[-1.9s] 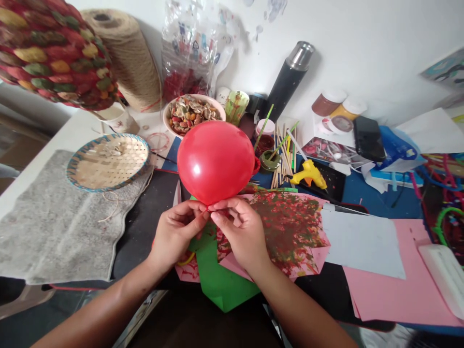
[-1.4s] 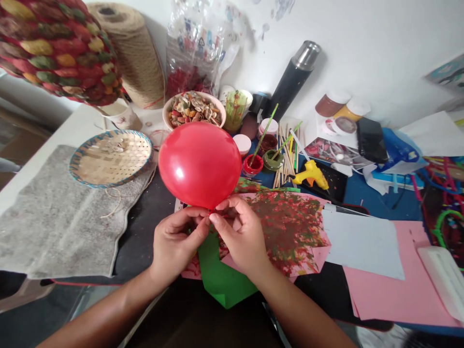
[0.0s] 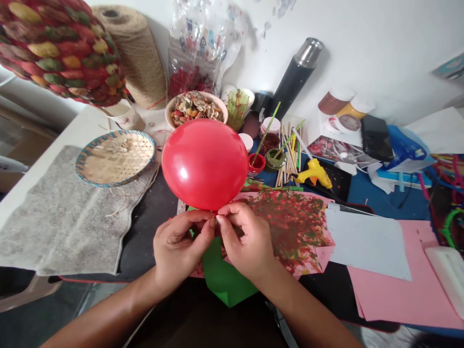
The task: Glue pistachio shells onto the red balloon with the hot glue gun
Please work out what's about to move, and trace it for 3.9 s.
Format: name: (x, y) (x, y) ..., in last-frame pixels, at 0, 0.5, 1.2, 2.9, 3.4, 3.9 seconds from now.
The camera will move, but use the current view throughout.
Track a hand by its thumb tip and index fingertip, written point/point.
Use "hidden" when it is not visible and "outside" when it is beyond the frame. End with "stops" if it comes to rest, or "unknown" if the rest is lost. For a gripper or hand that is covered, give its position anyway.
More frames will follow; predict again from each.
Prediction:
red balloon: (204, 165) (203, 165) (217, 167) (211, 172) (134, 185) (184, 175)
right hand: (217, 216)/(219, 219) (217, 221)/(221, 222) (214, 220)/(221, 223) (203, 223)/(217, 239) (217, 212)/(214, 216) (210, 210)/(221, 226)

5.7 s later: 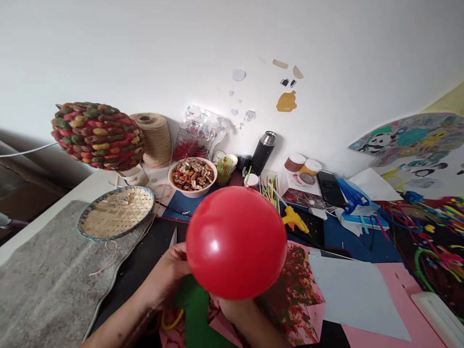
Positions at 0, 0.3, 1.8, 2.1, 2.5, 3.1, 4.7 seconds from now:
red balloon: (236, 242) (196, 215) (250, 236) (225, 223) (211, 212) (200, 160) (203, 190)
pink paper with dense brown and red paint: (284, 295) (284, 295) (266, 299) (257, 303) (209, 295) stops
green paper sheet: (197, 314) (197, 314) (207, 338) outside (144, 331) (150, 321) (150, 321)

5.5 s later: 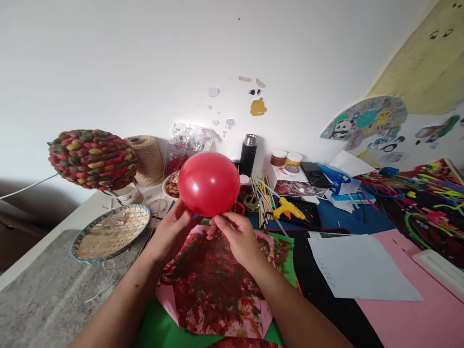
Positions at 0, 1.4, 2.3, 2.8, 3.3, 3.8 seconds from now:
red balloon: (209, 184) (195, 186) (182, 197) (208, 183) (190, 171) (211, 189)
left hand: (193, 210)/(202, 193) (214, 227)/(208, 232) (202, 216)/(207, 214) (209, 221)/(208, 231) (194, 214)/(196, 216) (196, 231)/(196, 228)
right hand: (213, 215)/(211, 227) (208, 221)/(210, 237) (204, 226)/(210, 243) (203, 225)/(209, 242) (212, 222)/(207, 236) (255, 197)/(238, 182)

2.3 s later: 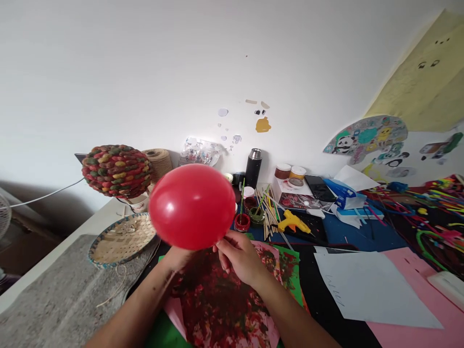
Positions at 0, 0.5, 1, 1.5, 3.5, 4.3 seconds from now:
red balloon: (192, 207) (217, 194) (201, 183) (218, 200) (213, 215) (206, 216)
left hand: (210, 226)/(214, 223) (217, 231)/(215, 240) (203, 223)/(204, 225) (204, 239)/(204, 237) (182, 218)/(203, 217) (182, 217)/(194, 196)
right hand: (212, 234)/(216, 252) (211, 234)/(215, 251) (220, 231)/(214, 245) (260, 208)/(244, 194) (250, 210)/(241, 198) (249, 203)/(239, 203)

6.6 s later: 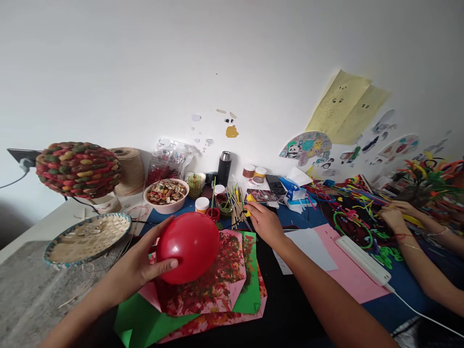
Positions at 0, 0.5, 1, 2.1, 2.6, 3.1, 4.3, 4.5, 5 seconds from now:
red balloon: (188, 248) (182, 262) (188, 275) (188, 275) (179, 284) (156, 259) (187, 234) (187, 234) (181, 240)
yellow hot glue gun: (250, 202) (244, 197) (218, 189) (229, 198) (244, 202) (243, 222) (234, 199) (236, 204) (240, 204)
woven basket with blue rim: (88, 239) (88, 239) (88, 239) (88, 239) (88, 239) (88, 239) (88, 239) (88, 239) (97, 237)
left hand: (176, 254)/(174, 217) (163, 243)/(162, 221) (219, 216)/(211, 225) (207, 223)/(221, 212) (190, 252)/(193, 251) (142, 273)/(143, 223) (178, 263)/(181, 216) (178, 257)/(180, 216) (118, 242)/(111, 238)
right hand: (253, 213)/(240, 207) (249, 211)/(233, 204) (220, 208)/(203, 201) (222, 203)/(215, 208) (232, 210)/(232, 207) (234, 229)/(232, 227) (226, 204)/(226, 205) (227, 210)/(227, 210) (230, 208)/(229, 208)

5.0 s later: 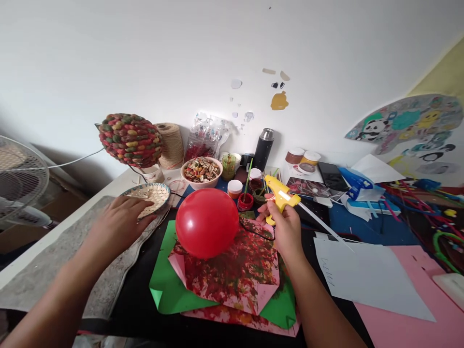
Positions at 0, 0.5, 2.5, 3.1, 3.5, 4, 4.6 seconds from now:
red balloon: (207, 223) (207, 223) (156, 213) (147, 199) (201, 208) (213, 233) (215, 232)
yellow hot glue gun: (281, 195) (276, 196) (267, 198) stops
woven basket with blue rim: (144, 201) (157, 217) (159, 237) (160, 226) (197, 242) (214, 250) (216, 251)
left hand: (156, 210)/(152, 205) (164, 237)/(165, 242) (131, 220)/(130, 223) (137, 224)/(130, 231) (184, 225)/(178, 226) (190, 217)/(189, 211) (197, 243)/(196, 201)
right hand: (267, 199)/(265, 198) (264, 200)/(262, 199) (257, 204)/(254, 204) (258, 203)/(254, 204) stops

